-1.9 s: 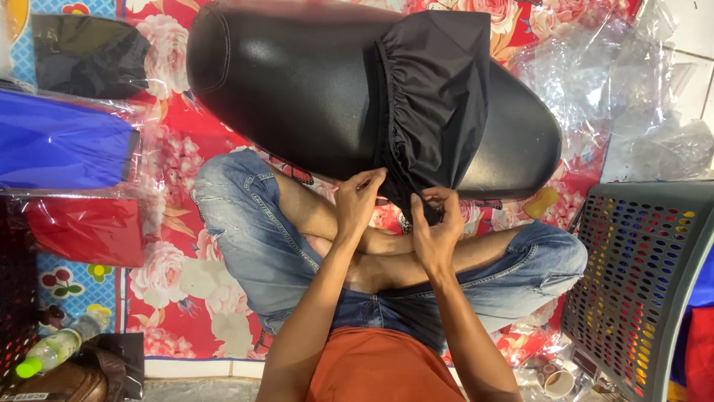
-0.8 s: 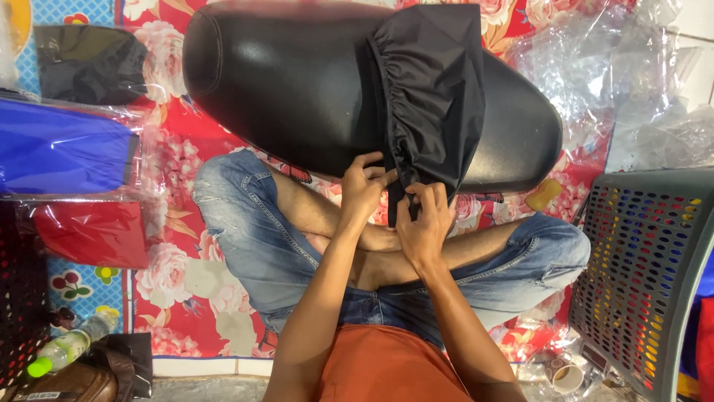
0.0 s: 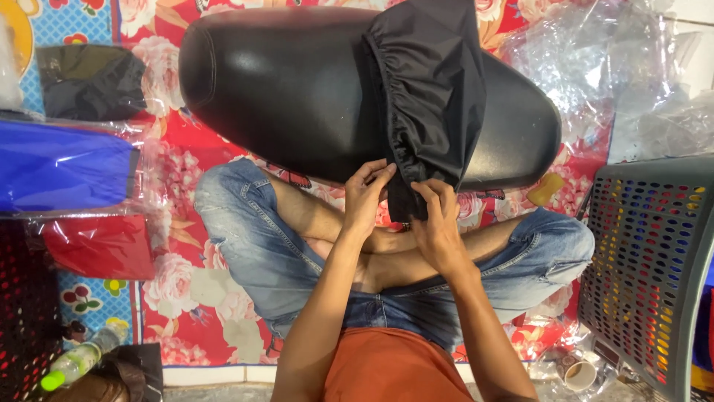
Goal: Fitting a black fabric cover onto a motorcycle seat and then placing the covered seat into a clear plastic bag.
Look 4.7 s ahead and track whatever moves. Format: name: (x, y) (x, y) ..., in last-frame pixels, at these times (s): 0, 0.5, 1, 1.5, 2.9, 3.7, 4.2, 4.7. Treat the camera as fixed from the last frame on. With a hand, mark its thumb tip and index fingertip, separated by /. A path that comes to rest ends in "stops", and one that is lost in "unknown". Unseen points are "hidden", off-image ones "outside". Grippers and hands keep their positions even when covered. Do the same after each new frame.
black fabric seat cover: (425, 98) (441, 100) (491, 126) (403, 103) (321, 98) (327, 116) (428, 130) (484, 145)
left hand: (395, 171)/(392, 163) (380, 180)/(375, 168) (254, 102)/(253, 85) (222, 18)/(220, 19) outside outside (431, 11)/outside (446, 97)/(461, 70)
right hand: (415, 221)/(414, 186) (528, 136)/(527, 137) outside (592, 87)/(587, 91) (543, 93)/(543, 99) (461, 124)/(498, 88) (457, 115)/(471, 90) (546, 139)/(544, 136)

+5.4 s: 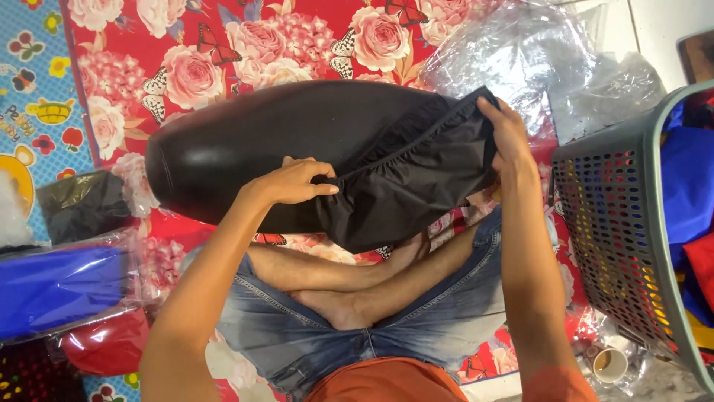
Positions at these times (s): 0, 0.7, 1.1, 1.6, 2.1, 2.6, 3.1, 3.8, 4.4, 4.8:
black fabric seat cover: (407, 179) (386, 177) (396, 188) (386, 180) (386, 188) (384, 184) (374, 191) (377, 192) stops
left hand: (333, 188)/(328, 186) (310, 180)/(310, 173) (326, 202)/(332, 207) (322, 190)/(322, 178) (315, 186)/(316, 180) (313, 187)/(313, 181) stops
right hand: (483, 102)/(484, 100) (458, 94)/(456, 98) (451, 87)/(449, 98) (449, 89)/(450, 97) (449, 90)/(452, 96) (439, 103)/(434, 77) (394, 146)/(391, 142) (379, 131)/(381, 130) (384, 126)/(389, 118) (431, 109)/(428, 98)

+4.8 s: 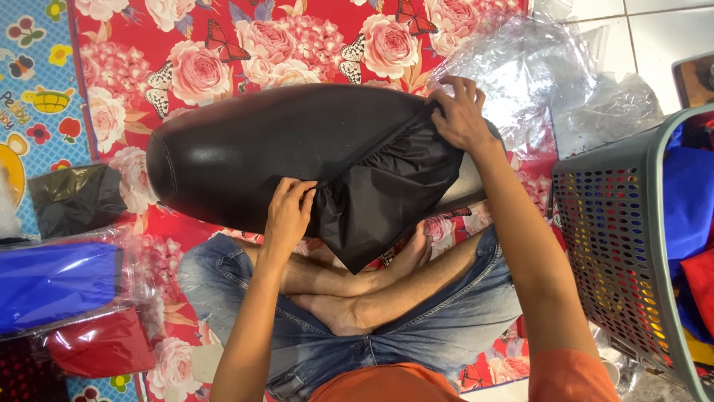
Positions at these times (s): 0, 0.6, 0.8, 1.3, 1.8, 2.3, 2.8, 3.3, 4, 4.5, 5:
black fabric seat cover: (382, 192) (384, 190) (384, 188) (389, 189) (389, 190) (396, 187) (397, 185) (390, 200) (356, 136) (327, 147) (321, 164)
left hand: (314, 191)/(313, 186) (312, 191)/(314, 185) (312, 191)/(314, 185) (312, 204)/(311, 196) (321, 193)/(313, 199) (322, 211)/(321, 202) (323, 209)/(327, 200) (285, 221)/(285, 206) (248, 156)/(238, 137) (216, 152)/(218, 153) (199, 183)/(189, 180)
right hand: (434, 113)/(431, 102) (437, 104)/(436, 90) (437, 108)/(436, 98) (440, 112)/(444, 101) (433, 114)/(438, 105) (430, 108)/(430, 97) (432, 102)/(433, 92) (474, 142)/(477, 131) (478, 98)/(474, 88) (428, 173)/(425, 173) (452, 165)/(449, 166)

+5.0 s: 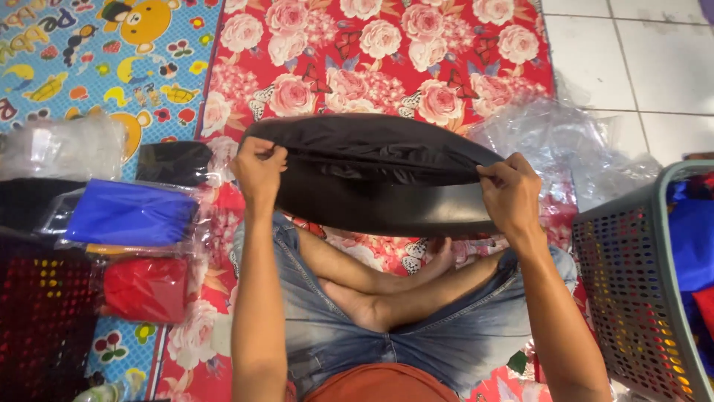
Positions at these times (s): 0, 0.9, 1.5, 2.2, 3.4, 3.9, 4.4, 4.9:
black fabric seat cover: (379, 154) (396, 35) (399, 138) (408, 106) (380, 156) stops
left hand: (281, 153)/(276, 149) (304, 112)/(306, 116) (306, 120)/(310, 109) (312, 115)/(320, 108) (312, 161)/(316, 153) (331, 138)/(323, 129) (328, 139)/(329, 125) (360, 196)/(354, 217)
right hand: (482, 173)/(481, 172) (554, 122)/(541, 119) (502, 139)/(497, 127) (522, 124)/(520, 117) (435, 244)/(436, 234) (399, 257)/(403, 249) (398, 259)/(402, 251) (384, 250)/(382, 246)

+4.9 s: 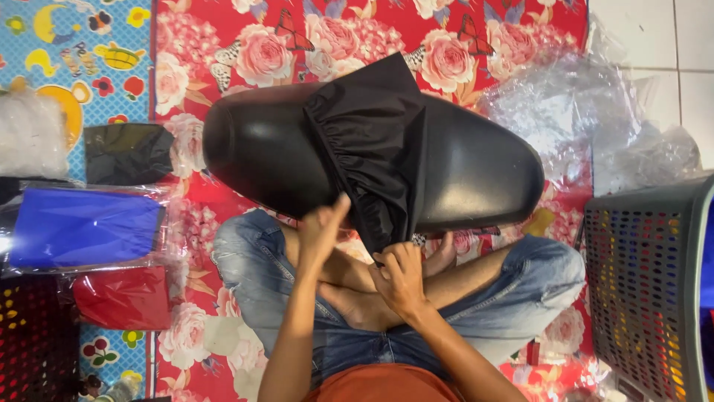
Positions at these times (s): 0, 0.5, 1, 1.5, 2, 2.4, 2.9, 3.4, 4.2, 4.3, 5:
left hand: (346, 198)/(341, 215) (361, 230)/(359, 232) (355, 227)/(356, 220) (345, 229)/(347, 228) (334, 240)/(330, 199) (349, 212)/(345, 213) (347, 184)/(338, 193) (342, 175)/(337, 194) (335, 185)/(332, 190) (336, 186)/(334, 194) (317, 150)/(314, 152)
right hand: (376, 259)/(373, 257) (357, 259)/(360, 248) (392, 244)/(385, 200) (391, 226)/(385, 216) (407, 220)/(390, 210) (393, 201)/(391, 202) (390, 183)/(390, 180) (385, 181)/(386, 193) (389, 182)/(387, 180) (388, 183)/(387, 179) (368, 181)/(364, 179)

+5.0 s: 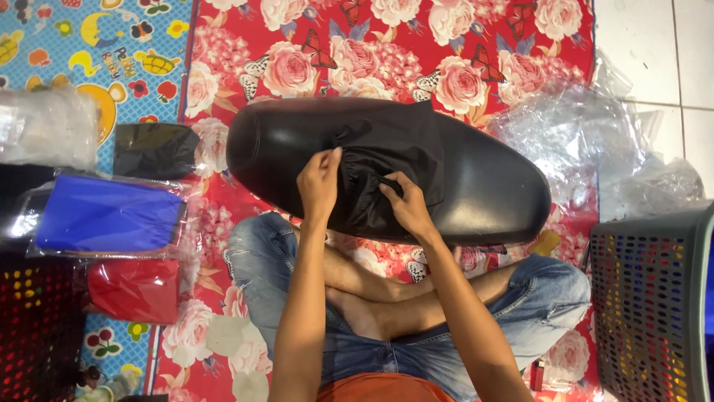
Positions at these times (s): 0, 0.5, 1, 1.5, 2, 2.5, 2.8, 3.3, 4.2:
left hand: (337, 154)/(333, 156) (361, 150)/(364, 146) (371, 173)/(375, 164) (381, 217)/(382, 191) (369, 244)/(389, 188) (365, 218)/(364, 198) (354, 161)/(348, 153) (355, 128)/(342, 144) (363, 124)/(343, 146)
right hand: (383, 186)/(379, 185) (383, 189)/(380, 182) (382, 185)/(378, 181) (385, 180)/(386, 176) (386, 170)/(388, 174) (386, 215)/(397, 175) (412, 191)/(413, 182) (418, 134)/(425, 135) (425, 130)/(431, 134)

